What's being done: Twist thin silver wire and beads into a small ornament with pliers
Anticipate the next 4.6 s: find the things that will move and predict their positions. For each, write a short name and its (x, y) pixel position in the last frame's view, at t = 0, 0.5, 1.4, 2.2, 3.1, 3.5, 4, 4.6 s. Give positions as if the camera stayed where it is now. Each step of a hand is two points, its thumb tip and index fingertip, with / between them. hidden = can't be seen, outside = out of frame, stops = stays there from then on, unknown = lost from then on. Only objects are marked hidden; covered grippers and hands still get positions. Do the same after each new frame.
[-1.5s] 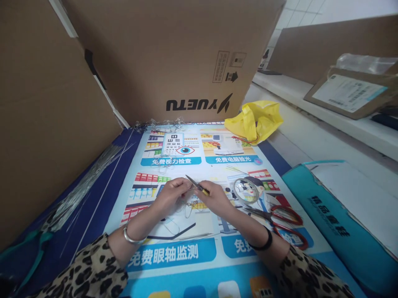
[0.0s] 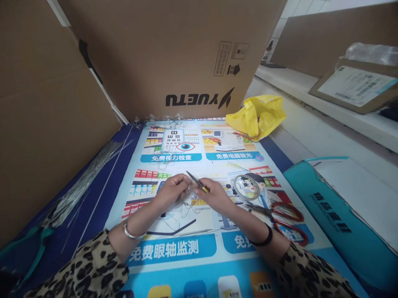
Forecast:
yellow-handled needle-nose pliers: (201, 186) (205, 181) (201, 175) (199, 177) (201, 176) (201, 177) (198, 192) (203, 183)
left hand: (192, 181)/(190, 186) (192, 180)/(190, 187) (192, 180)/(189, 185) (197, 190)/(190, 191) (197, 186)/(189, 197) (191, 179)/(189, 191) (186, 175)/(186, 184) (185, 173)/(187, 181)
right hand: (196, 190)/(197, 192) (197, 184)/(197, 185) (196, 179)/(196, 181) (196, 182)/(197, 183) (194, 181)/(195, 181) (193, 184)/(194, 182) (187, 196)/(191, 190) (197, 185)/(196, 183)

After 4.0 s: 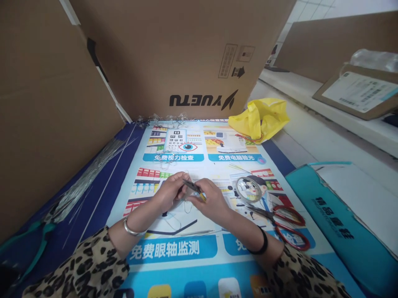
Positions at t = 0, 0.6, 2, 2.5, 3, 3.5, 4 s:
yellow-handled needle-nose pliers: (200, 192) (206, 184) (205, 180) (204, 180) (205, 179) (204, 180) (202, 180)
right hand: (189, 196)/(193, 191) (200, 185)/(198, 184) (196, 186)/(197, 181) (197, 186)/(198, 182) (198, 183)/(198, 182) (196, 185)/(197, 183) (194, 186)/(196, 185)

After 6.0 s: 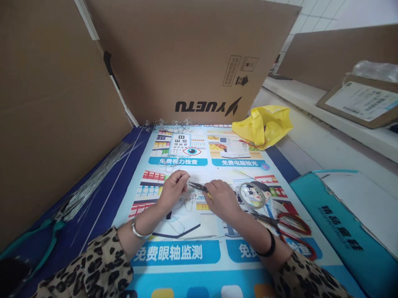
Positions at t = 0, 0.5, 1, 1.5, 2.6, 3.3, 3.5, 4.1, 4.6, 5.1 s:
left hand: (189, 176)/(189, 179) (189, 177)/(190, 180) (190, 177)/(190, 180) (194, 180)/(194, 187) stops
right hand: (205, 192)/(206, 189) (206, 192)/(206, 190) (207, 191)/(208, 189) (209, 188)/(209, 187) (207, 189)/(208, 188) (211, 187)/(210, 187) (212, 187)/(209, 185) (210, 189)/(208, 187) (208, 187)/(208, 186) (211, 188)/(210, 188)

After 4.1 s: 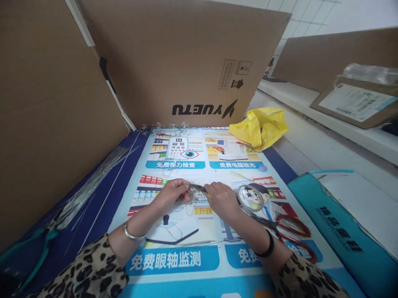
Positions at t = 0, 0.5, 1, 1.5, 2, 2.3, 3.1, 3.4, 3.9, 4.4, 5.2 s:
yellow-handled needle-nose pliers: (205, 190) (205, 189) (205, 189) (205, 190) (205, 191) (205, 189) (206, 190) (205, 190) (205, 191) (207, 191) (198, 195)
silver wire and bead ornament: (191, 197) (191, 196) (191, 196) (191, 197) (191, 197) (192, 196) (192, 197) (191, 197) (191, 197) (189, 193) (184, 202)
left hand: (191, 185)/(190, 190) (191, 185)/(189, 190) (191, 185)/(190, 190) (190, 186)/(190, 191) (191, 186)/(190, 191) (191, 186)/(191, 190) (190, 185)/(191, 190) (190, 186)/(191, 191) (189, 186)/(190, 191) (184, 181)/(186, 183) (174, 193)/(180, 186)
right hand: (208, 192)/(206, 190) (205, 191)/(206, 189) (209, 191)/(208, 191) (212, 193)/(208, 192) (211, 194)/(208, 194) (211, 191)/(209, 191) (209, 191)/(208, 190) (211, 192)/(209, 192) (212, 193)/(208, 193) (206, 192)/(207, 189) (199, 197)/(200, 190)

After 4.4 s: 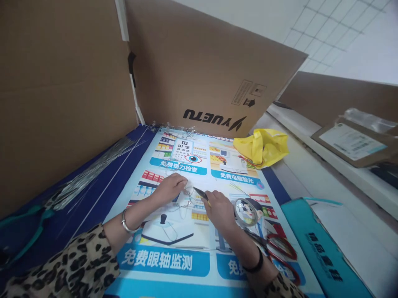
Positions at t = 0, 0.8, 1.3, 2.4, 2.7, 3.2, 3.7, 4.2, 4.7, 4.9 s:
yellow-handled needle-nose pliers: (206, 197) (197, 200) (203, 210) (209, 202) stops
silver wire and bead ornament: (188, 196) (183, 205) (179, 210) stops
left hand: (186, 183)/(187, 185) (174, 193)/(181, 188) (172, 197)/(181, 193) (172, 214)/(175, 207) (173, 213)/(171, 208) (177, 202)/(187, 201) (180, 202)/(183, 204) (180, 202)/(180, 208) (173, 218)/(184, 209) (175, 215)/(181, 210)
right hand: (204, 198)/(205, 195) (197, 202)/(199, 195) (200, 214)/(201, 204) (192, 227)/(188, 220) (194, 226)/(190, 222) (193, 224)/(189, 222) (189, 223)/(187, 221) (188, 224)/(186, 221) (188, 225)/(190, 224) (187, 223)/(190, 222)

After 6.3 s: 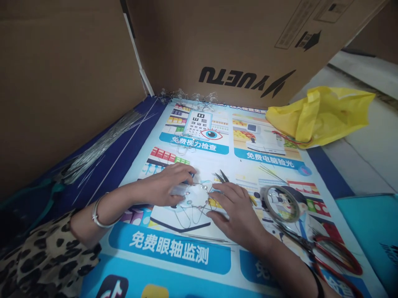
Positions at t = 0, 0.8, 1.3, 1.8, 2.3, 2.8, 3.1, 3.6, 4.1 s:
silver wire and bead ornament: (197, 197) (192, 196) (191, 200) (191, 199) (190, 198) (189, 198) (190, 196) (192, 196) (195, 201)
left hand: (181, 197)/(192, 187) (180, 196)/(179, 197) (180, 196)/(178, 202) (177, 196)/(180, 201) (180, 195)/(181, 206) (175, 195)/(180, 198) (178, 198)/(180, 196) (188, 193)/(187, 197) (195, 193)/(189, 203)
right hand: (210, 211)/(209, 197) (198, 209)/(192, 205) (199, 206)/(195, 208) (201, 204)/(196, 205) (201, 203)/(193, 205) (200, 201)/(195, 205) (203, 200)/(197, 202) (204, 200)/(198, 203) (194, 202)/(196, 202)

